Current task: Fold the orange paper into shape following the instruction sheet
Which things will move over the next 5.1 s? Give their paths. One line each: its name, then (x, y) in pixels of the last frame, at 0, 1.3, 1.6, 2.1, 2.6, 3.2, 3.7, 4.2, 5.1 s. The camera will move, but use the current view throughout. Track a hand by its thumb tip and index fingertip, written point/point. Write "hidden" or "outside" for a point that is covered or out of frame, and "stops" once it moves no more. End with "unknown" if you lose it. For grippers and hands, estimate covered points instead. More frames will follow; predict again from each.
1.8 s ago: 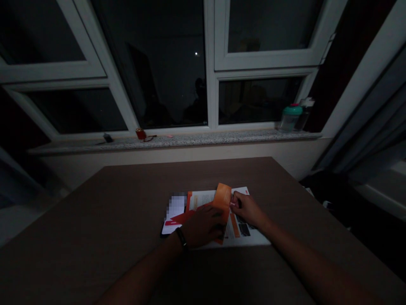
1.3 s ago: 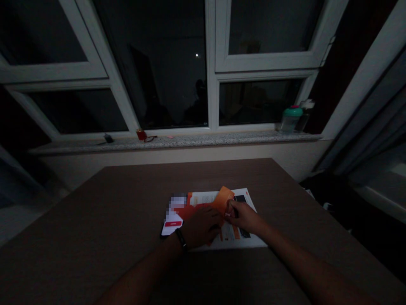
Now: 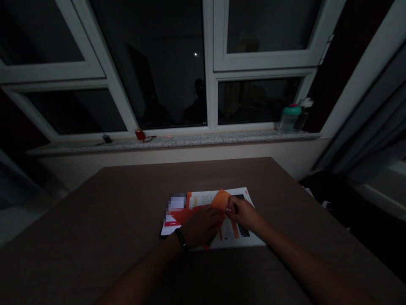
orange printed paper: (213, 208) (213, 207) (214, 207) (214, 207) (214, 208) (203, 207) (198, 203) stops
small pink craft knife: (229, 209) (235, 200) (234, 202) (230, 208) (237, 200) (236, 201) (234, 207) (233, 210) (232, 210)
left hand: (220, 227)/(225, 223) (219, 225)/(224, 223) (219, 224)/(224, 221) (219, 228)/(225, 221) (219, 226)/(225, 221) (221, 231)/(224, 228) (217, 216)/(221, 216) (220, 214)/(224, 212) (219, 219)/(225, 214)
right hand: (229, 212)/(231, 211) (235, 203)/(237, 204) (234, 205)/(236, 205) (230, 211)/(232, 211) (238, 201)/(239, 202) (238, 205)/(232, 204) (230, 210)/(228, 210) (228, 212)/(231, 215) (228, 215)/(227, 214)

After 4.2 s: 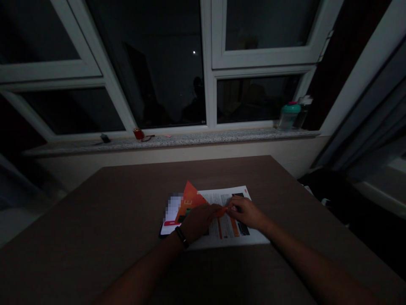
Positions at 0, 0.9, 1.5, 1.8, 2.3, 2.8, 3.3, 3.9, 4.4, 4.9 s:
orange printed paper: (197, 202) (197, 204) (197, 204) (198, 204) (217, 212) (219, 227) (219, 223) (218, 213) (217, 213) (216, 209)
small pink craft knife: (232, 208) (232, 209) (233, 213) (233, 215) (236, 207) (236, 201) (235, 200) (227, 204) (227, 205) (228, 219)
left hand: (219, 213)/(224, 211) (219, 217)/(225, 213) (218, 221)/(219, 221) (217, 222)/(218, 222) (219, 223)/(225, 219) (226, 241)/(227, 215) (222, 235)/(225, 215) (224, 237)/(224, 209) stops
right hand: (228, 210)/(230, 214) (227, 214)/(226, 213) (229, 216)/(230, 219) (230, 220)/(230, 221) (233, 210)/(233, 209) (237, 204)/(230, 201) (235, 205)/(229, 197) (228, 210)/(223, 203) (227, 211)/(227, 204) (229, 226)/(227, 218)

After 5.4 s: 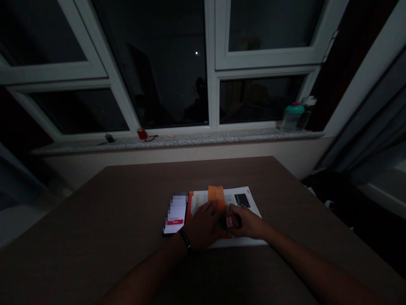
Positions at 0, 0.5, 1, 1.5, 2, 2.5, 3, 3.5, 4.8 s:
small pink craft knife: (230, 221) (228, 207) (227, 210) (230, 216) (230, 215) (230, 213) (231, 220) (228, 220) (227, 217)
left hand: (226, 234)/(226, 210) (224, 229)/(223, 207) (224, 229)/(224, 207) (224, 229)/(223, 207) (224, 229)/(223, 208) (216, 224)/(221, 209) (216, 225)/(221, 209) (222, 226)/(223, 211) (226, 235)/(226, 212)
right hand: (231, 231)/(227, 219) (230, 214)/(228, 207) (229, 216)/(228, 213) (231, 224)/(234, 221) (231, 221)/(232, 219) (230, 220)/(233, 219) (231, 229)/(235, 226) (232, 224)/(233, 226) (230, 223)/(230, 224)

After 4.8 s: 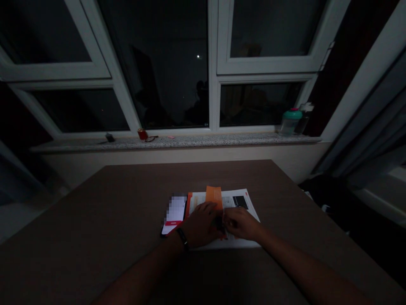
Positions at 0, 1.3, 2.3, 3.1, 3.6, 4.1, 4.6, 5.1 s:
small pink craft knife: (225, 219) (227, 209) hidden (226, 207) (226, 206) (227, 207) (228, 208) (230, 209)
right hand: (228, 225)/(227, 226) (229, 212)/(230, 213) (228, 220)/(225, 221) (229, 214)/(229, 216) (229, 209)/(229, 212) stops

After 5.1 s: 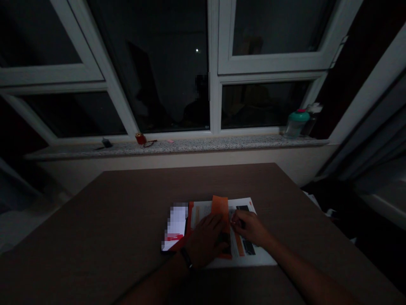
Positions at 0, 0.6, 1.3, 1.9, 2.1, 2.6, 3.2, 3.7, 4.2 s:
small pink craft knife: (234, 221) (232, 224) (237, 223) hidden hidden hidden hidden (227, 211) hidden
left hand: (226, 246)/(228, 226) (223, 247)/(228, 223) (223, 248)/(228, 226) (219, 246)/(227, 222) (219, 244)/(226, 221) (220, 239)/(227, 222) (224, 241)/(227, 224) (225, 235)/(226, 226) (227, 237)/(227, 228)
right hand: (235, 223)/(236, 226) (232, 225)/(232, 228) (239, 224)/(241, 227) (228, 222)/(228, 224) (229, 222)/(228, 223) (229, 226)/(229, 228) (229, 219)/(229, 223) stops

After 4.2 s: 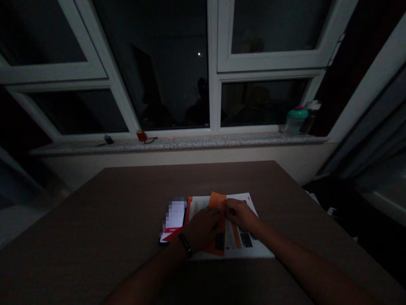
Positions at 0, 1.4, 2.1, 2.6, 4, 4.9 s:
orange printed paper: (217, 215) (216, 239) (217, 244) (217, 243) (215, 227) (216, 226)
left hand: (224, 231)/(225, 222) (224, 237)/(228, 220) (223, 238)/(228, 222) (223, 236)/(228, 223) (215, 224)/(214, 203) (215, 224)/(224, 213)
right hand: (229, 213)/(229, 216) (230, 218)/(229, 221) (229, 213)/(231, 218) (230, 208)/(231, 214) (235, 213)/(234, 213) (227, 213)/(220, 208)

